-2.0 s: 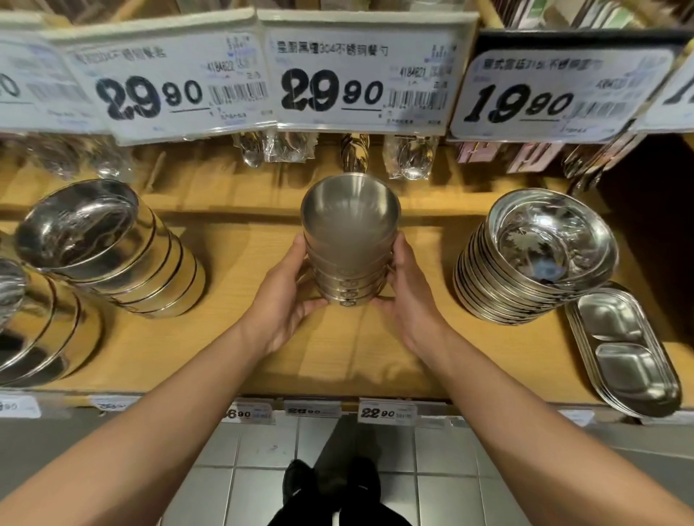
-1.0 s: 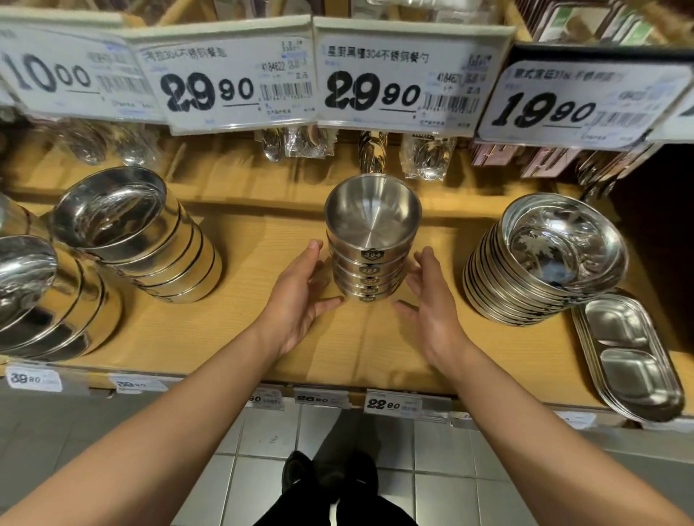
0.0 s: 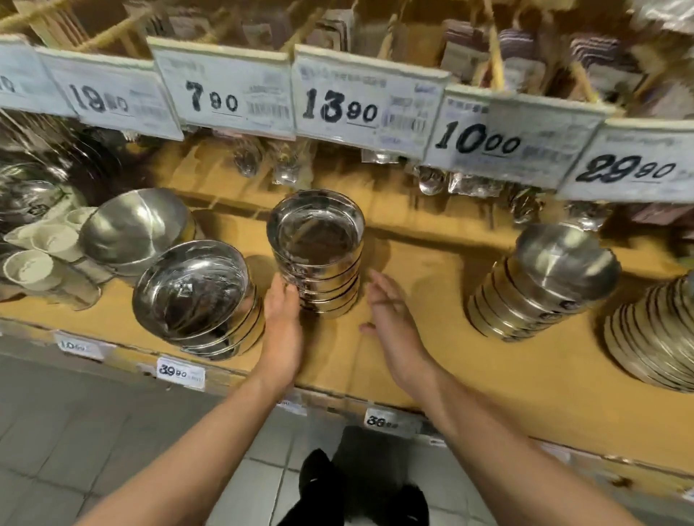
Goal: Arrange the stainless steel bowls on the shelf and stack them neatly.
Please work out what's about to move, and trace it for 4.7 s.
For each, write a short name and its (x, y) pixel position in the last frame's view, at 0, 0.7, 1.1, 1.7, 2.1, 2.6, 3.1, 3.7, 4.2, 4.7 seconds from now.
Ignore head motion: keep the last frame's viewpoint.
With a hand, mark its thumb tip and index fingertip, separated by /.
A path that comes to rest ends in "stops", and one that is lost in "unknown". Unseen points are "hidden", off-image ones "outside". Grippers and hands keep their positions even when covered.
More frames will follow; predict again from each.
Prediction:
tall stack of polished steel bowls: (317, 252) (362, 250) (410, 250) (399, 250) (391, 248) (401, 248) stops
stack of wide polished steel bowls: (198, 299) (198, 299) (198, 299) (198, 299) (198, 299) (198, 299) (198, 299) (219, 299) (298, 332) (354, 343)
left hand: (291, 279)/(277, 265) (342, 293)/(332, 265) (385, 300)/(370, 260) (383, 301)/(378, 261) (379, 300)/(370, 259) (305, 374)/(303, 325) (116, 348)/(118, 331) (141, 282)/(175, 269) (227, 305)/(256, 294) (292, 320)/(314, 311)
right hand: (364, 280)/(366, 264) (387, 282)/(385, 261) (434, 281)/(432, 255) (427, 276)/(424, 257) (419, 273)/(424, 258) (396, 347)/(393, 328) (286, 312)/(284, 298) (235, 299)/(222, 293) (320, 348)/(317, 322) (390, 361)/(374, 340)

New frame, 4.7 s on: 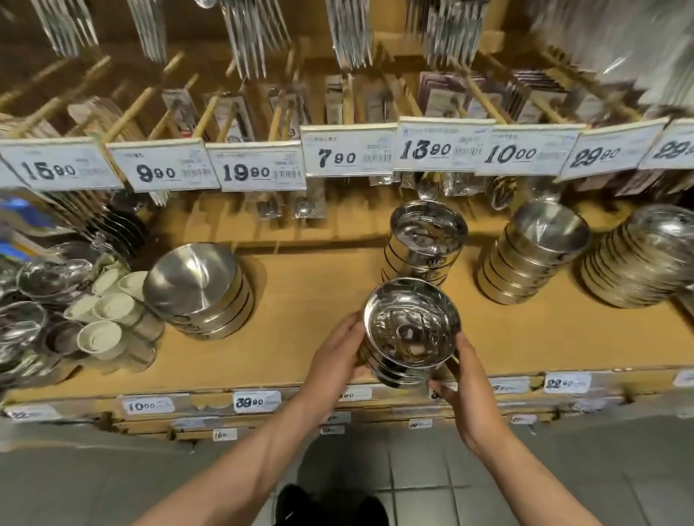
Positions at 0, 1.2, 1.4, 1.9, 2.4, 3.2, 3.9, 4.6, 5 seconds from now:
stack of wide polished steel bowls: (410, 331) (421, 331) (421, 331) (421, 331) (421, 331) (421, 331) (406, 331) (313, 347) (218, 334)
stack of wide brushed steel bowls: (198, 290) (198, 290) (198, 287) (277, 274) (290, 269) stops
left hand: (367, 319)/(377, 310) (182, 345)/(157, 307) (183, 327)/(150, 286) (255, 306)/(236, 275) (270, 306)/(252, 270) (260, 349)/(261, 332) (362, 312)/(387, 319) (253, 337)/(287, 344) (149, 325)/(178, 318)
right hand: (454, 330)/(433, 320) (217, 321)/(230, 296) (220, 306)/(220, 281) (301, 292)/(304, 271) (314, 286)/(324, 266) (332, 370)/(333, 352) (458, 328)/(443, 317) (354, 338)/(329, 342) (250, 318)/(226, 326)

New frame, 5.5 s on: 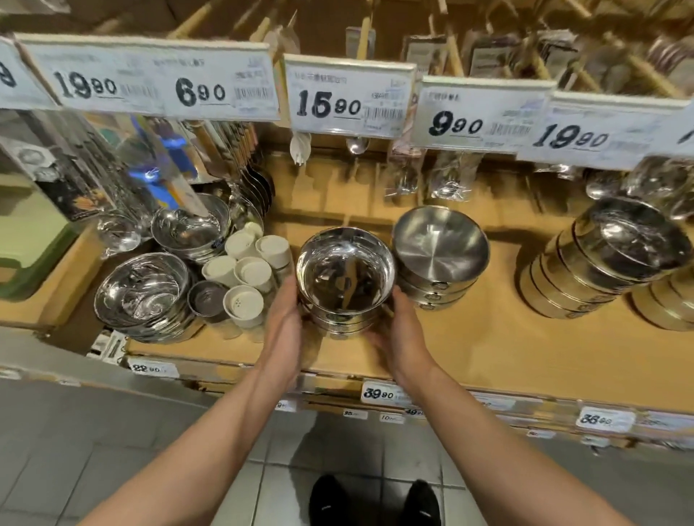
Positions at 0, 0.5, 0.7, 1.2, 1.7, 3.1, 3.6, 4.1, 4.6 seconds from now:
tall stack of polished steel bowls: (602, 257) (602, 257) (602, 257) (602, 257) (602, 257) (602, 257) (607, 254) (627, 256) (629, 259)
left hand: (301, 277)/(321, 272) (399, 351)/(403, 354) (504, 350)/(512, 354) (689, 380)/(689, 381) outside/(678, 272) (570, 326)/(583, 320) (575, 270)/(581, 264) (590, 277)/(592, 268) (507, 334)/(519, 330)
right hand: (387, 283)/(364, 279) (528, 368)/(506, 365) outside/(688, 423) outside outside (680, 316)/(671, 309) (627, 285)/(603, 274) (656, 287)/(632, 276) (602, 334)/(590, 331)

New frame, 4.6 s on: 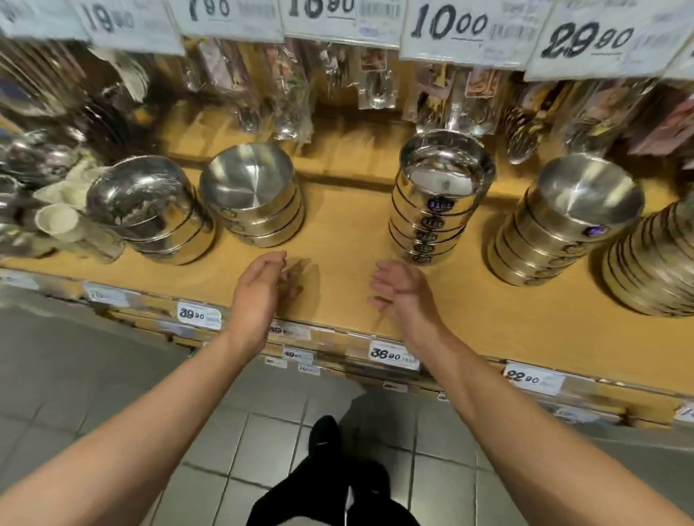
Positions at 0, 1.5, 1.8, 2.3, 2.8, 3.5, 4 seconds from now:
stack of wide polished steel bowls: (151, 209) (151, 209) (151, 209) (151, 209) (181, 174) stops
stack of wide brushed steel bowls: (253, 194) (294, 197) stops
left hand: (281, 260)/(291, 257) (262, 223)/(264, 210) (244, 235)/(251, 227) (106, 239)/(97, 215) (140, 198)/(146, 174) (146, 200)/(148, 177) (142, 202)/(152, 183)
right hand: (381, 267)/(376, 265) (329, 195)/(313, 186) (342, 243)/(328, 245) (208, 244)/(222, 230) (196, 191)/(185, 177) (193, 189)/(201, 178) (195, 197)/(207, 182)

